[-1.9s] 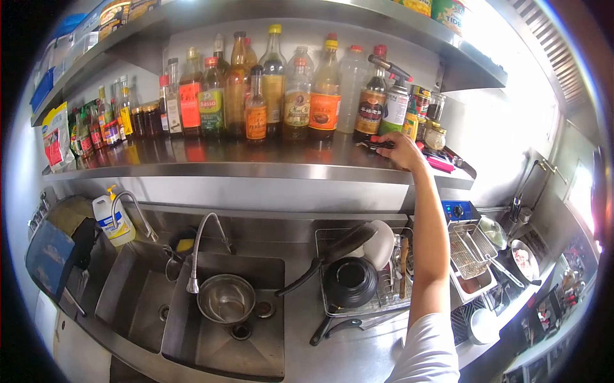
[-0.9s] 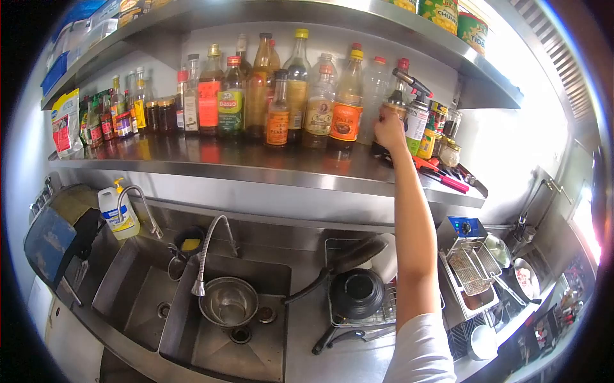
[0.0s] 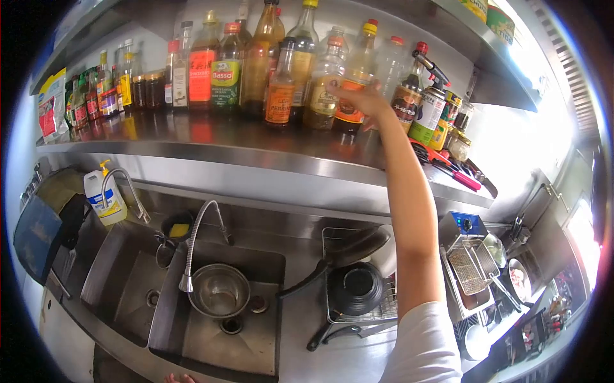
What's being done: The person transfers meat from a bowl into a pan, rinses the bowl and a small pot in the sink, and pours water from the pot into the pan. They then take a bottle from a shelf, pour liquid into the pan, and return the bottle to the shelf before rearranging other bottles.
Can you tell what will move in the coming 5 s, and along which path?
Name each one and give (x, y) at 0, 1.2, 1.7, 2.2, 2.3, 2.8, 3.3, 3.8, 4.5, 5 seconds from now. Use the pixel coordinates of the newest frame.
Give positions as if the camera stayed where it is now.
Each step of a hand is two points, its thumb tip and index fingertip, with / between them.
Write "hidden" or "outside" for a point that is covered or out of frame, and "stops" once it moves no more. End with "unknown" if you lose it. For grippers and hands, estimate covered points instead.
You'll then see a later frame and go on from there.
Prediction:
large clear plastic bottle: (388, 73) (379, 86) (381, 85) (382, 83) (382, 84) (387, 91) (436, 115) outside hidden hidden
red bottle cap: (397, 40) (393, 40) (395, 37) (397, 34) (398, 33) (405, 31) (494, 63) outside outside hidden
left hand: (187, 375)/(169, 376) (183, 375)/(172, 376) (185, 376)/(175, 376) (184, 376)/(174, 377) (184, 375)/(174, 376) (189, 376)/(173, 375) (190, 377)/(174, 374) outside unknown
right hand: (328, 86)/(362, 86) (372, 57)/(405, 44) (374, 59)/(404, 50) (376, 61)/(405, 43) (376, 62)/(406, 42) (379, 68)/(423, 51) (432, 96)/(458, 85) outside unknown

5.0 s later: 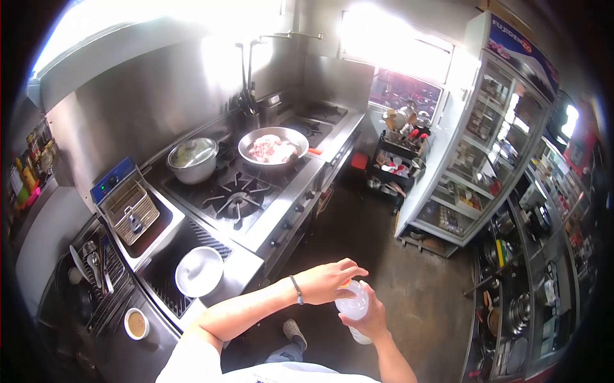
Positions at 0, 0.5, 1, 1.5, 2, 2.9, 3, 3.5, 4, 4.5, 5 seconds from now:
large clear plastic bottle: (355, 308) (331, 194) (322, 144) (316, 139) (309, 134) (300, 133) (300, 133) (304, 130) (318, 142) (308, 130) (272, 146)
red bottle cap: (345, 282) (303, 239) (279, 213) (282, 217) (282, 216) (278, 223) (278, 223) (281, 218) (282, 212) (270, 185) (249, 131)
left hand: (353, 285)/(355, 271) (316, 154)/(308, 157) (271, 209)/(276, 210) (276, 215)/(277, 216) (275, 214)/(276, 216) (270, 222)/(272, 223) (270, 222)/(272, 223) (275, 218)/(273, 218) (278, 212)/(275, 212) (266, 181)/(265, 183) (254, 126)/(244, 127)
right hand: (341, 314)/(364, 281) (323, 200)/(331, 171) (316, 147)/(314, 130) (310, 141)/(306, 128) (303, 134)/(303, 121) (292, 133)/(289, 122) (291, 133)/(288, 121) (295, 131)/(291, 120) (310, 143)/(304, 134) (302, 131)/(302, 117) (269, 156)/(263, 126)

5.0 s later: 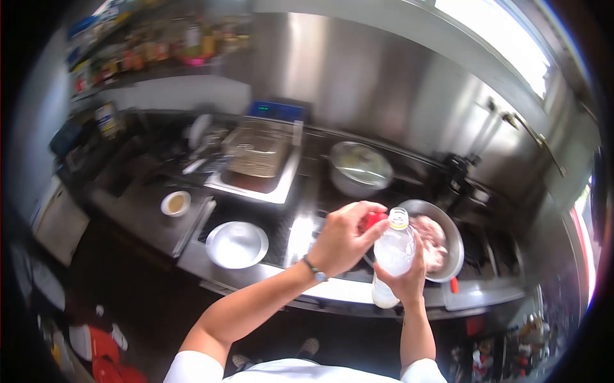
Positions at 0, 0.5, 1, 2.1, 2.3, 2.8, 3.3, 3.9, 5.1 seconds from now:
large clear plastic bottle: (392, 259) (142, 263) (91, 241) (395, 310) (439, 285) (449, 268) (453, 261) (457, 283) (451, 276)
red bottle cap: (376, 220) (104, 230) (67, 219) hidden hidden hidden hidden hidden hidden
left hand: (386, 222)/(379, 209) (109, 226)/(103, 226) (69, 218)/(69, 215) (184, 308)/(185, 308) (179, 312)/(179, 316) (182, 309)/(181, 316) (184, 316)/(184, 323) (186, 313)/(185, 317) (208, 313)/(206, 313)
right hand: (377, 263)/(411, 227) (136, 270)/(142, 230) (89, 249)/(92, 218) (384, 298)/(426, 277) (430, 273)/(458, 256) (442, 258)/(459, 243) (448, 251)/(463, 239) (452, 272)/(466, 259) (445, 266)/(464, 248)

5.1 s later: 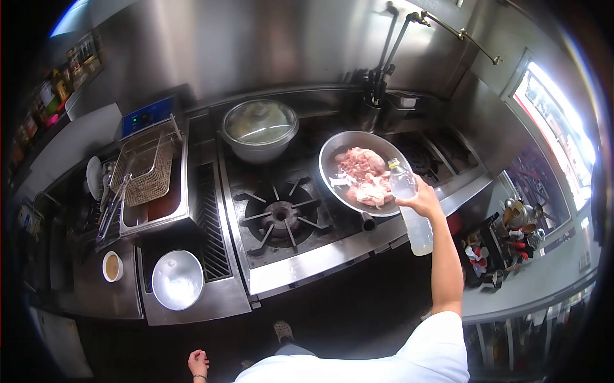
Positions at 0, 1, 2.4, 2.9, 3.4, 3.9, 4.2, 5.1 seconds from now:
large clear plastic bottle: (411, 208) (411, 181) (420, 195) (222, 280) (93, 364) (102, 376) (129, 362) (276, 315)
red bottle cap: hidden (218, 351) (228, 319) (143, 263) hidden hidden (91, 354) (263, 303)
left hand: (202, 349)/(201, 349) (222, 351)/(220, 348) (231, 325)/(227, 313) (146, 268)/(142, 251) unknown
right hand: (399, 200)/(413, 171) (402, 168)/(425, 145) (413, 187)/(444, 164) (218, 291)/(217, 230) (96, 370)/(72, 339) (108, 382)/(83, 354) (130, 368)/(112, 336) (267, 325)/(284, 290)

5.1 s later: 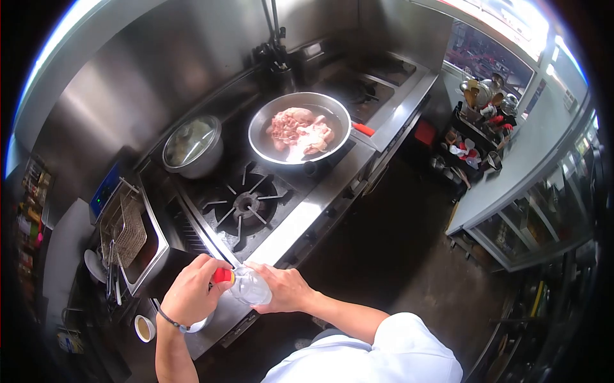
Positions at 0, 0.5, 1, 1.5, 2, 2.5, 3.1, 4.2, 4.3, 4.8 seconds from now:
large clear plastic bottle: (257, 288) (269, 282) (340, 157) (333, 139) (318, 114) (307, 104) (216, 137) hidden hidden hidden
red bottle cap: (222, 276) (182, 267) hidden hidden hidden (210, 361) (95, 319) hidden hidden hidden
left hand: (229, 284)/(227, 270) (203, 248)/(198, 257) (241, 334)/(242, 336) (233, 353)/(236, 354) (234, 363)/(237, 365) (231, 360)/(231, 359) (159, 308)/(150, 297) outside unknown
right hand: (257, 301)/(249, 261) (267, 288)/(267, 245) (325, 152)/(325, 111) (319, 132)/(324, 102) (307, 110)/(313, 87) (298, 94)/(310, 65) (234, 135)/(237, 84) outside outside unknown

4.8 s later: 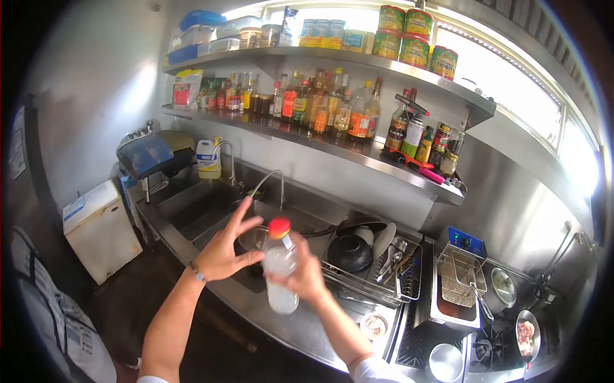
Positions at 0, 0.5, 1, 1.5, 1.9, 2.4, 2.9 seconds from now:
large clear plastic bottle: (281, 270) (341, 104) (339, 106) (353, 109) (346, 105) stops
red bottle cap: (279, 226) (384, 71) (378, 82) (385, 87) stops
small orange-labelled Worcestershire sauce bottle: (321, 115) (321, 115) (321, 115) (321, 115) (321, 115) (327, 113) (370, 125)
left hand: (264, 253)/(249, 198) (217, 284)/(211, 272) (214, 267)/(212, 256) (215, 262)/(212, 250) (291, 134)/(288, 124) (330, 122)/(321, 115) (337, 113)/(331, 105)
right hand: (269, 271)/(292, 229) (357, 95)/(389, 87) (360, 125)/(376, 120) (367, 139)/(374, 139) (360, 128)/(367, 132) (348, 127)/(354, 125) (365, 128)/(378, 129)

